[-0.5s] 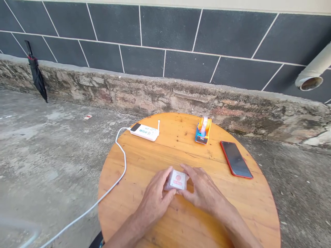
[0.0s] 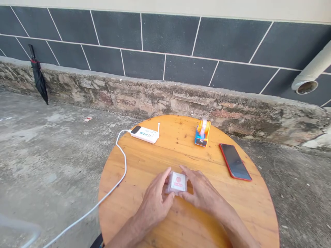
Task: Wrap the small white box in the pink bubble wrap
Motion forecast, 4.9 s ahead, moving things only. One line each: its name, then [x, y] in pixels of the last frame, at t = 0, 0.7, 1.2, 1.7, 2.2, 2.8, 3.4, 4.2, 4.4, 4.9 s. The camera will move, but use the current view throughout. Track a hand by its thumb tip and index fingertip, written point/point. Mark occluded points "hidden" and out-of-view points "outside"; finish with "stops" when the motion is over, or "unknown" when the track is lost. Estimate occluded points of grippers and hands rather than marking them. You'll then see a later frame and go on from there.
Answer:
pink bubble wrap sheet: [177, 183] [177, 183] [177, 186] [177, 185] [176, 185] [178, 188] stops
left hand: [169, 193]/[170, 169] [168, 192]/[171, 170] [166, 197]/[167, 169] [171, 190]/[167, 167] [171, 192]/[169, 168] [168, 189]/[168, 169] [170, 190]/[168, 170] [171, 189]/[169, 171] [172, 189]/[171, 172] [174, 192]/[175, 175]
right hand: [182, 192]/[180, 167] [179, 194]/[178, 167] [182, 205]/[181, 166] [185, 199]/[186, 164] [184, 195]/[182, 165] [193, 175]/[190, 177] [183, 181]/[181, 181] [184, 177]/[181, 180] [185, 177]/[182, 181] [185, 175]/[184, 179]

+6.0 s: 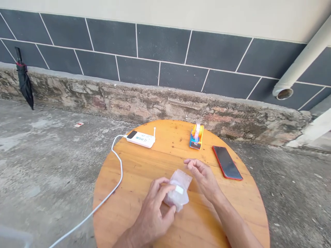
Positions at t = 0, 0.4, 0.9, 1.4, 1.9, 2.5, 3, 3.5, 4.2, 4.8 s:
small white box with red logo: [176, 194] [166, 207] [167, 212] [169, 211] stops
pink bubble wrap sheet: [178, 190] [173, 192] [173, 194] [173, 197] [174, 197] [174, 199] [182, 193] [183, 193] [176, 190] [172, 214]
left hand: [167, 206]/[176, 189] [166, 212]/[173, 184] [157, 227]/[172, 210] [157, 190]/[158, 170] [175, 166]/[173, 165] [172, 165]/[171, 170] [170, 164]/[171, 168] [165, 175]/[165, 179] [153, 175]/[156, 173] [154, 213]/[152, 218]
right hand: [189, 165]/[189, 171] [183, 157]/[184, 162] [181, 153]/[183, 149] [184, 163]/[188, 169] [189, 171]/[188, 175] [184, 174]/[183, 176] [201, 176]/[206, 186] [201, 175]/[205, 186] [191, 211]/[186, 199] [197, 236]/[191, 235]

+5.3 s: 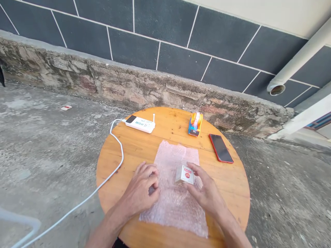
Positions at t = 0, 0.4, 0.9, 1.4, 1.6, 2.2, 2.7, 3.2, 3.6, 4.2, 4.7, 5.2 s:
small white box with red logo: [186, 175] [222, 180] [221, 180] [221, 180] [221, 180] [221, 180] [221, 180] [221, 180] [221, 181] [189, 175] [176, 174] [176, 175]
left hand: [154, 187]/[155, 189] [154, 186]/[156, 190] [159, 182]/[163, 185] [165, 192]/[170, 186] [165, 192]/[170, 187] [165, 193]/[169, 187] [165, 192]/[170, 184] [164, 192]/[168, 187] [157, 180]/[162, 180] stops
right hand: [188, 183]/[188, 165] [223, 186]/[224, 171] [198, 192]/[193, 179] [192, 209]/[185, 192] [207, 212]/[201, 201] [190, 157]/[190, 150] [184, 190]/[180, 177] [241, 198]/[240, 185] [223, 187]/[226, 171] [194, 183]/[196, 166] [182, 182]/[181, 165] [182, 184]/[180, 167]

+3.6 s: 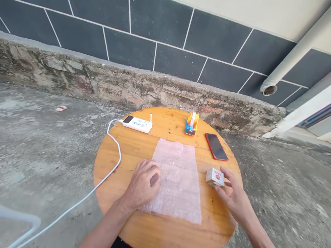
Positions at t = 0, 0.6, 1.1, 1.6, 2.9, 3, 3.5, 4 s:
small white box with red logo: [215, 178] [185, 172] [173, 172] stops
right hand: [217, 184]/[220, 168] [190, 180]/[191, 163] [178, 180]/[177, 164] [178, 181]/[177, 165] [178, 182]/[176, 165] [178, 182]/[176, 165] [179, 182]/[177, 164] [182, 219]/[174, 211]

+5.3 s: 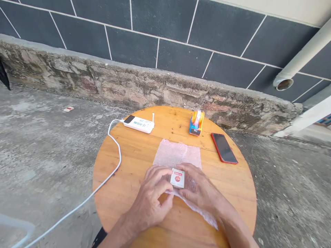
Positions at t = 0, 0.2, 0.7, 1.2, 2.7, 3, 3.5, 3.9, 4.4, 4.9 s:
pink bubble wrap sheet: [179, 176] [181, 176] [181, 177] [183, 171] [183, 173] [182, 170] [185, 170] [183, 169] [183, 169] [180, 164]
left hand: [167, 190]/[172, 195] [167, 191]/[172, 196] [165, 195]/[171, 199] [170, 179]/[174, 183] [170, 192]/[172, 196] [169, 177]/[172, 179] [175, 172]/[176, 173] [173, 170]/[174, 164] [172, 171]/[175, 165] [167, 168]/[172, 164]
right hand: [184, 190]/[177, 168] [185, 184]/[180, 165] [185, 182]/[181, 164] [185, 184]/[179, 167] [184, 187]/[180, 166] [199, 179]/[191, 164] [196, 177]/[193, 166] [196, 176]/[194, 165] [206, 173]/[204, 164] [182, 179]/[175, 180]

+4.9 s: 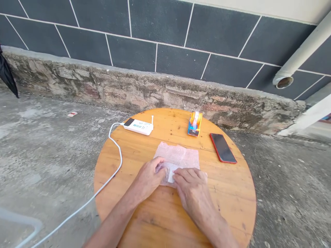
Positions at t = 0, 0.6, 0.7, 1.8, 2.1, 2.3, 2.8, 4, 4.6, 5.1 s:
pink bubble wrap sheet: [177, 165] [175, 166] [175, 166] [177, 165] [177, 166] [178, 165] [182, 162] [183, 165] [185, 167] [185, 170]
left hand: [165, 169]/[170, 165] [146, 180]/[144, 176] [149, 180]/[146, 175] [160, 173]/[158, 169] unknown
right hand: [179, 179]/[173, 181] [180, 180]/[174, 183] [180, 179]/[174, 183] [178, 180]/[174, 182] [178, 180]/[174, 182] [178, 180]/[174, 182] [178, 180]/[175, 183] [184, 183]/[177, 167] [193, 184]/[187, 170] [203, 187]/[201, 183]

